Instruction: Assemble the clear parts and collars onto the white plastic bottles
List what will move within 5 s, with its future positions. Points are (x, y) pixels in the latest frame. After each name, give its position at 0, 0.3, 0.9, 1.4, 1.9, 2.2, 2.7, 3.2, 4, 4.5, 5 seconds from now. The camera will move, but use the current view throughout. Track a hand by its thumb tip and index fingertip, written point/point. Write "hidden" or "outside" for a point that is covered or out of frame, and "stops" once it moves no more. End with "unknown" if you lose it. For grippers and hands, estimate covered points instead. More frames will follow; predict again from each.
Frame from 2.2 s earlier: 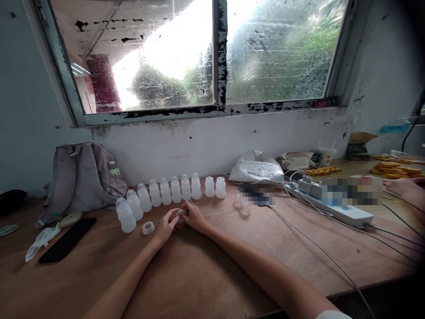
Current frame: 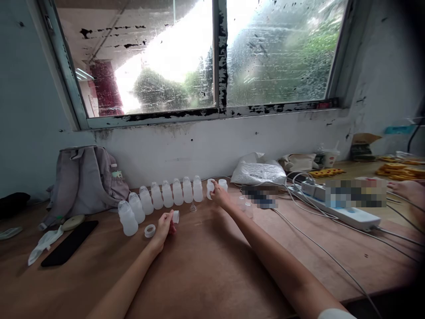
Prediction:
white plastic baby bottle: (211, 189) (210, 191) (189, 210) (186, 213) (186, 213) (186, 213) (186, 213) (186, 214) (190, 221) (200, 228) (194, 228)
white collar with clear nipple: (175, 217) (175, 217) (173, 211) (175, 214) (174, 213) (174, 213) (176, 214) (177, 214) (180, 220) (189, 223) (193, 213)
left hand: (173, 211)/(172, 220) (174, 211)/(173, 220) (172, 211)/(171, 213) (173, 211)/(170, 213) (172, 211)/(171, 212) (172, 213)/(171, 209) (173, 212)/(170, 209) (174, 212)/(172, 212) (184, 223)/(184, 213) (192, 226)/(191, 213) (198, 233)/(196, 220)
right hand: (212, 192)/(211, 181) (209, 190)/(211, 187) (186, 210)/(187, 196) (187, 221)/(183, 206) (188, 220)/(183, 205) (188, 220)/(183, 205) (188, 221)/(183, 206) (189, 220)/(183, 207) (191, 231)/(188, 217) (202, 241)/(197, 233) (199, 231)/(198, 233)

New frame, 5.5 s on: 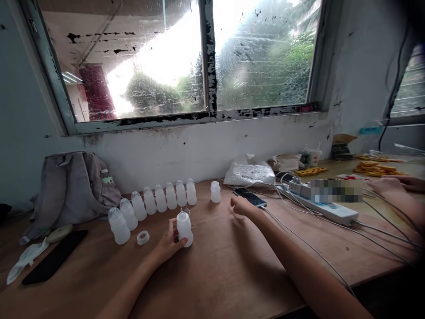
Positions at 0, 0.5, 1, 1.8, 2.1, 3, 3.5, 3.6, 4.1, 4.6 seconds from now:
clear dome cap: (238, 214) (201, 225) (190, 196) (181, 211) (182, 211) (183, 216) (183, 220) (183, 219) (182, 219) hidden
right hand: (235, 208)/(230, 206) (199, 228)/(194, 218) (189, 203)/(190, 189) (182, 230)/(182, 203) (183, 225)/(182, 203) (158, 204)/(166, 206) unknown

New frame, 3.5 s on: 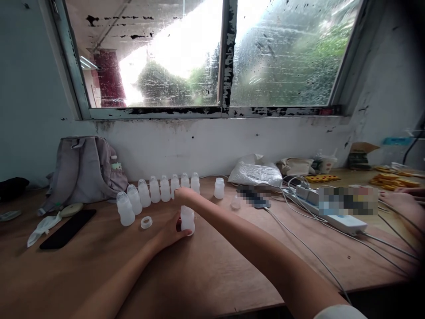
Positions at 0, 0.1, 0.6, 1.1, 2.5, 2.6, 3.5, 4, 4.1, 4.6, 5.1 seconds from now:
white plastic baby bottle: (188, 223) (188, 222) (187, 223) (186, 224) (210, 188) (208, 188) stops
white collar with clear nipple: (187, 212) (187, 211) (186, 212) hidden (210, 180) (208, 180) stops
white screw collar: (146, 222) (146, 222) (146, 222) (146, 222) (146, 222) (146, 222) (146, 222) (146, 222) (146, 222) (168, 219) (171, 208)
clear silicone nipple: (190, 203) (190, 203) (190, 203) (190, 203) (190, 203) (190, 203) (186, 204) (182, 208) (183, 208) (184, 205) (181, 208)
clear dome cap: (187, 209) (186, 209) (185, 208) hidden (210, 178) (208, 176) stops
left hand: (190, 231)/(188, 216) (190, 231)/(188, 217) (190, 231)/(188, 217) (190, 229)/(188, 219) (176, 221)/(173, 216) (176, 222)/(174, 216) (162, 213)/(163, 203) (161, 210)/(164, 204) (161, 208)/(164, 202) (176, 222)/(169, 213) (174, 212)/(173, 203)

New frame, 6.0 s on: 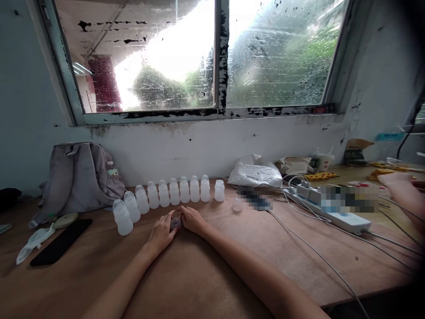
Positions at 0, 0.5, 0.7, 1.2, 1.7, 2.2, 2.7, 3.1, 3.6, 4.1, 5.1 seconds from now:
white screw collar: (175, 222) (172, 221) (174, 219) (178, 218) (178, 220) (179, 220) (178, 219) (177, 219) (179, 222) (178, 217) (174, 214)
clear silicone nipple: (177, 221) (173, 220) (175, 217) (179, 217) (179, 217) (179, 217) (178, 217) (177, 217) (179, 220) (177, 216) (171, 214)
left hand: (178, 226)/(176, 211) (171, 216)/(171, 219) (171, 215)/(173, 214) (175, 226)/(181, 214) (177, 229)/(182, 212) (178, 230)/(184, 212) (177, 216)/(179, 214) (176, 215)/(178, 215) (179, 221)/(179, 218) (178, 219)/(176, 216) (171, 212)/(172, 213)
right hand: (184, 216)/(178, 212) (179, 224)/(172, 217) (178, 220)/(176, 217) (184, 216)/(180, 212) (185, 216)/(182, 212) (187, 214)/(183, 212) (182, 217)/(178, 216) (182, 216)/(175, 214) (182, 221)/(180, 218) (183, 216)/(178, 210) (181, 209)/(180, 204)

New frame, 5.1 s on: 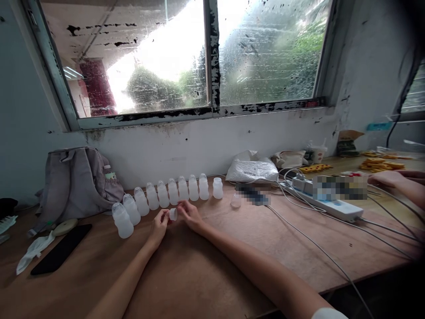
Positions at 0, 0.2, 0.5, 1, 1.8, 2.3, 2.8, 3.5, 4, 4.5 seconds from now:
white plastic baby bottle: (218, 188) (218, 188) (218, 187) (218, 187) (188, 204) (183, 210) stops
left hand: (171, 212)/(172, 213) (165, 210)/(168, 216) (173, 213)/(171, 213) (175, 215)/(172, 213) (168, 211)/(169, 214) (169, 211)/(169, 214) (170, 215)/(168, 212) (167, 210)/(165, 208) (173, 215)/(168, 209) (172, 215)/(170, 210)
right hand: (180, 208)/(179, 203) (201, 194)/(205, 191) (214, 193)/(223, 189) (214, 191)/(226, 187) (196, 206)/(192, 197) (191, 211)/(185, 203) stops

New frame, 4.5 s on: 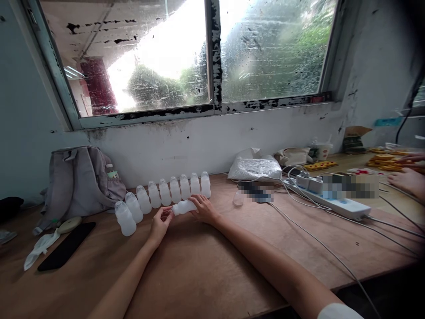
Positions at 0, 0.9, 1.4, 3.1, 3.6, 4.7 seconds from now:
white plastic baby bottle: (186, 206) (185, 216) (187, 215) (181, 217) (178, 213) (184, 220)
white screw collar: (176, 209) (172, 214) (172, 214) (178, 206) (187, 204) (194, 207)
clear silicone nipple: hidden (167, 213) (167, 213) (177, 201) (191, 198) (198, 202)
clear dome cap: (238, 200) (238, 200) (238, 200) (238, 200) (204, 188) (198, 200)
left hand: (174, 213)/(172, 208) (169, 212)/(170, 216) (169, 211)/(170, 215) (186, 226)/(183, 215) (181, 218)/(179, 210) (186, 225)/(183, 219)
right hand: (191, 210)/(188, 199) (184, 210)/(188, 217) (187, 206)/(187, 216) (229, 200)/(229, 192) (202, 187)/(202, 186) (196, 199)/(200, 200)

